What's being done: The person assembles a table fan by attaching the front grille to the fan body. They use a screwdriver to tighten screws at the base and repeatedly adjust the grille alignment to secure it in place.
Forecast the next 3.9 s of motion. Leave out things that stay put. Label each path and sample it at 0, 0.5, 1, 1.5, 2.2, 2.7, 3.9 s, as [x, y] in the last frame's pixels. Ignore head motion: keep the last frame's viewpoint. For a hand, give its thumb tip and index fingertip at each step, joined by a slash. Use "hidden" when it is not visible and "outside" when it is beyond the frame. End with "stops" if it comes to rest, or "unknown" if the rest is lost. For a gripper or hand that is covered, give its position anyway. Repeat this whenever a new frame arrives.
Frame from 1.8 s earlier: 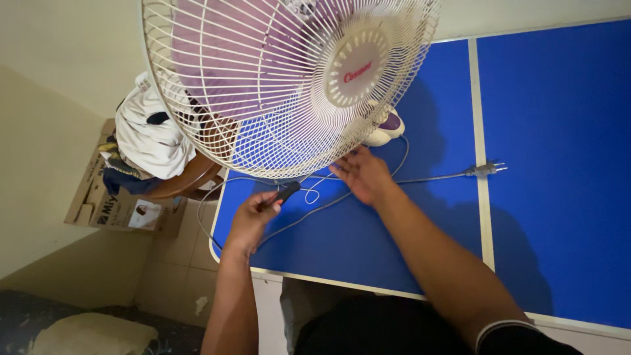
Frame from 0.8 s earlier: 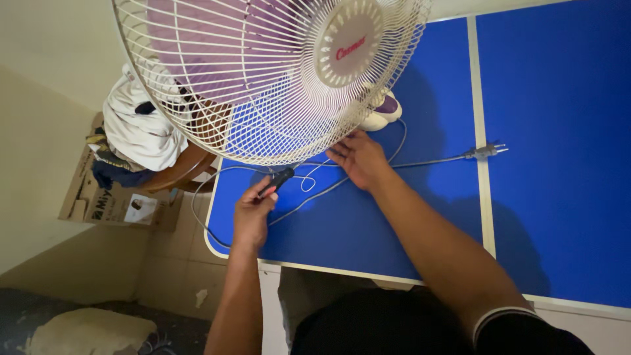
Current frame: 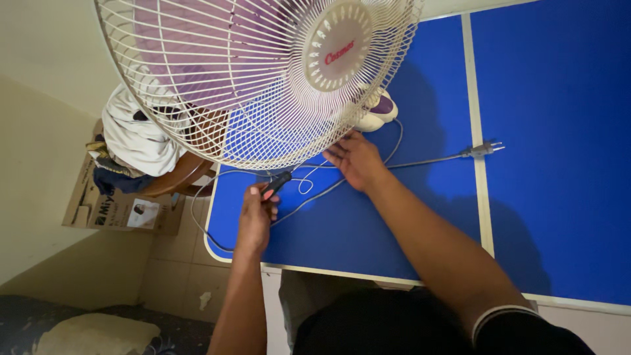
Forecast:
black and red screwdriver: [286, 177] [283, 175] [286, 176] [287, 179] [281, 182] [295, 181] [271, 210]
white front fan grille: [271, 59] [271, 59] [271, 59] [271, 59] [271, 59] [271, 59] [278, 35]
left hand: [258, 188]/[268, 184] [265, 190]/[265, 181] [271, 198]/[265, 185] [276, 202]/[269, 187] [260, 199]/[259, 191] [277, 196]/[274, 189] [89, 75]/[43, 23]
right hand: [340, 140]/[334, 128] [340, 139]/[334, 128] [341, 140]/[337, 125] [342, 140]/[335, 128] [343, 140]/[337, 125] [373, 123]/[360, 122] [370, 103]/[343, 110]

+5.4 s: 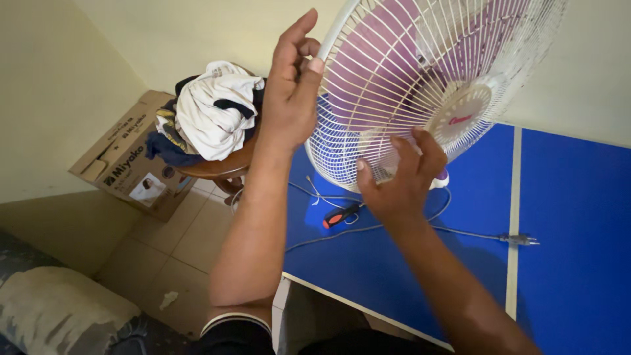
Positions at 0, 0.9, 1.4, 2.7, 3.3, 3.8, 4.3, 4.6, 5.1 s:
left hand: [320, 64]/[312, 18] [354, 64]/[321, 39] [359, 62]/[326, 36] [369, 88]/[324, 30] [394, 46]/outside [396, 28]/outside [414, 34]/outside [408, 40]/outside [410, 31]/outside
right hand: [366, 163]/[399, 137] [453, 159]/[435, 155] [449, 166]/[403, 161] [443, 161]/[402, 161] [451, 159]/[411, 157] [450, 157]/[442, 152] [439, 40]/outside [437, 15]/outside [433, 12]/outside

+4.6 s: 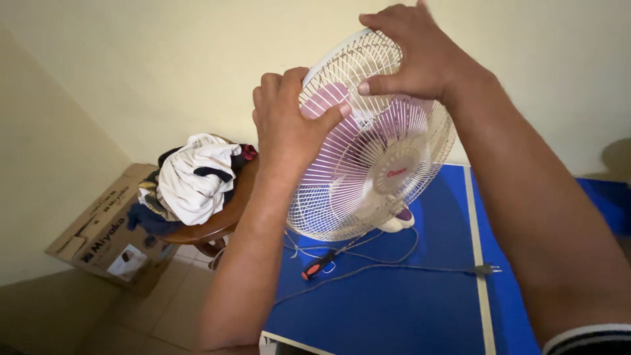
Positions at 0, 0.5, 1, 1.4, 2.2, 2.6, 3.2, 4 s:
white front fan grille: [373, 138] [373, 137] [377, 133] [379, 137] [378, 144] [379, 144] [380, 147] [407, 165]
left hand: [347, 113]/[307, 75] [346, 107]/[308, 70] [343, 110]/[303, 69] [345, 111]/[307, 70] [343, 109]/[311, 72] [346, 109]/[314, 74] [345, 112]/[315, 80] [361, 135]/[340, 110]
right hand: [366, 95]/[367, 20] [364, 92]/[373, 30] [472, 117]/[454, 120] [448, 160]/[420, 156] [453, 158]/[429, 160] [453, 162]/[429, 162] [453, 161]/[430, 164] [469, 179]/[441, 168]

